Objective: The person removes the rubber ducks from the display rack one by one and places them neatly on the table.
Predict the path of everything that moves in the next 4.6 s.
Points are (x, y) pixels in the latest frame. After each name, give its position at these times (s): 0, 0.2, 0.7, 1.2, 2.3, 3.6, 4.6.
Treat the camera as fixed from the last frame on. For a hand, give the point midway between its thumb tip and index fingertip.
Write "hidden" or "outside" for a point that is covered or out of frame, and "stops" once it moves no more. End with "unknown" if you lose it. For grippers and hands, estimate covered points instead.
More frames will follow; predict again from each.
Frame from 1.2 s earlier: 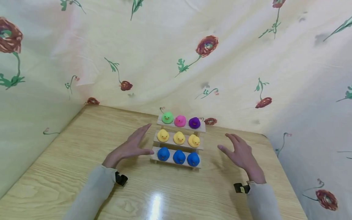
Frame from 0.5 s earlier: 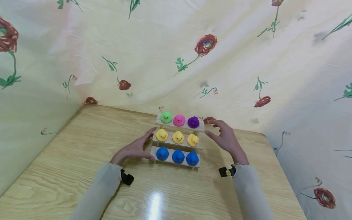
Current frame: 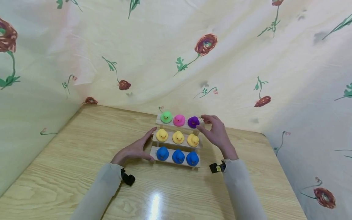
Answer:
purple rubber duck: (193, 122) (193, 122) (194, 122) (193, 122) (210, 123) (211, 141) (208, 144)
right hand: (205, 121) (202, 121) (199, 122) (199, 122) (217, 124) (218, 142) (215, 145)

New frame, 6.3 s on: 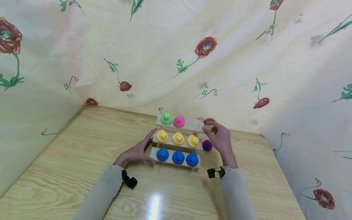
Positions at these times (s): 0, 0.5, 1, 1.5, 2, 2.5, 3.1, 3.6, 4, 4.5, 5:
pink rubber duck: (179, 122) (179, 122) (179, 122) (179, 122) (179, 121) (179, 121) (183, 121) (191, 123) (197, 124) (207, 127) (215, 131)
right hand: (210, 125) (200, 121) (191, 119) (185, 120) (183, 120) (183, 120) (187, 122) (195, 123) (201, 124) (211, 126) (220, 130)

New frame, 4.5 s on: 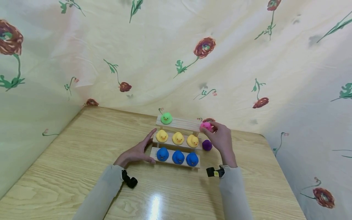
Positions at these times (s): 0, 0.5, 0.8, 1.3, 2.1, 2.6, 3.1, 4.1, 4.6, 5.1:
pink rubber duck: (206, 126) (215, 131) (218, 134) (220, 140) (219, 146) stops
right hand: (211, 126) (219, 130) (222, 134) (225, 139) (225, 147) (224, 148) (226, 146) (216, 125) (204, 117) (190, 113)

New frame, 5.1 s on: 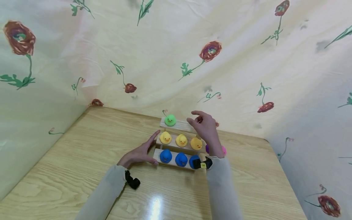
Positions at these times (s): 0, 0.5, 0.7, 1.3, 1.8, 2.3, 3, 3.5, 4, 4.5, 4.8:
green rubber duck: (170, 120) (170, 120) (170, 120) (170, 120) (170, 120) (172, 120) (179, 122) (187, 124) (196, 126) (208, 128) (215, 131)
right hand: (195, 116) (184, 116) (182, 117) (176, 119) (175, 120) (177, 120) (184, 121) (192, 123) (203, 125) (214, 127) (222, 130)

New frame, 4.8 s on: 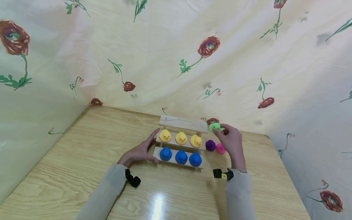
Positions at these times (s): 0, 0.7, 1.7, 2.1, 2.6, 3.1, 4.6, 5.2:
green rubber duck: (215, 128) (226, 136) (233, 146) (232, 149) stops
right hand: (222, 127) (233, 136) (240, 146) (240, 149) (240, 150) (241, 147) (223, 137) (209, 137)

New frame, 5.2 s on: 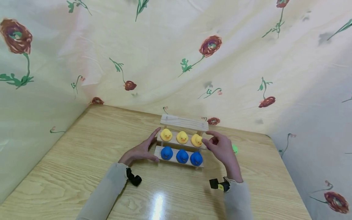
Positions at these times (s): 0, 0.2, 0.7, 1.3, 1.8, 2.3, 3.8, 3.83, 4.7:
yellow rubber duck: (197, 140) (197, 140) (197, 139) (197, 140) (198, 139) (206, 138) (213, 151) (213, 151) (211, 154)
right hand: (210, 136) (207, 137) (204, 140) (204, 140) (205, 139) (213, 139) (220, 152) (220, 152) (218, 155)

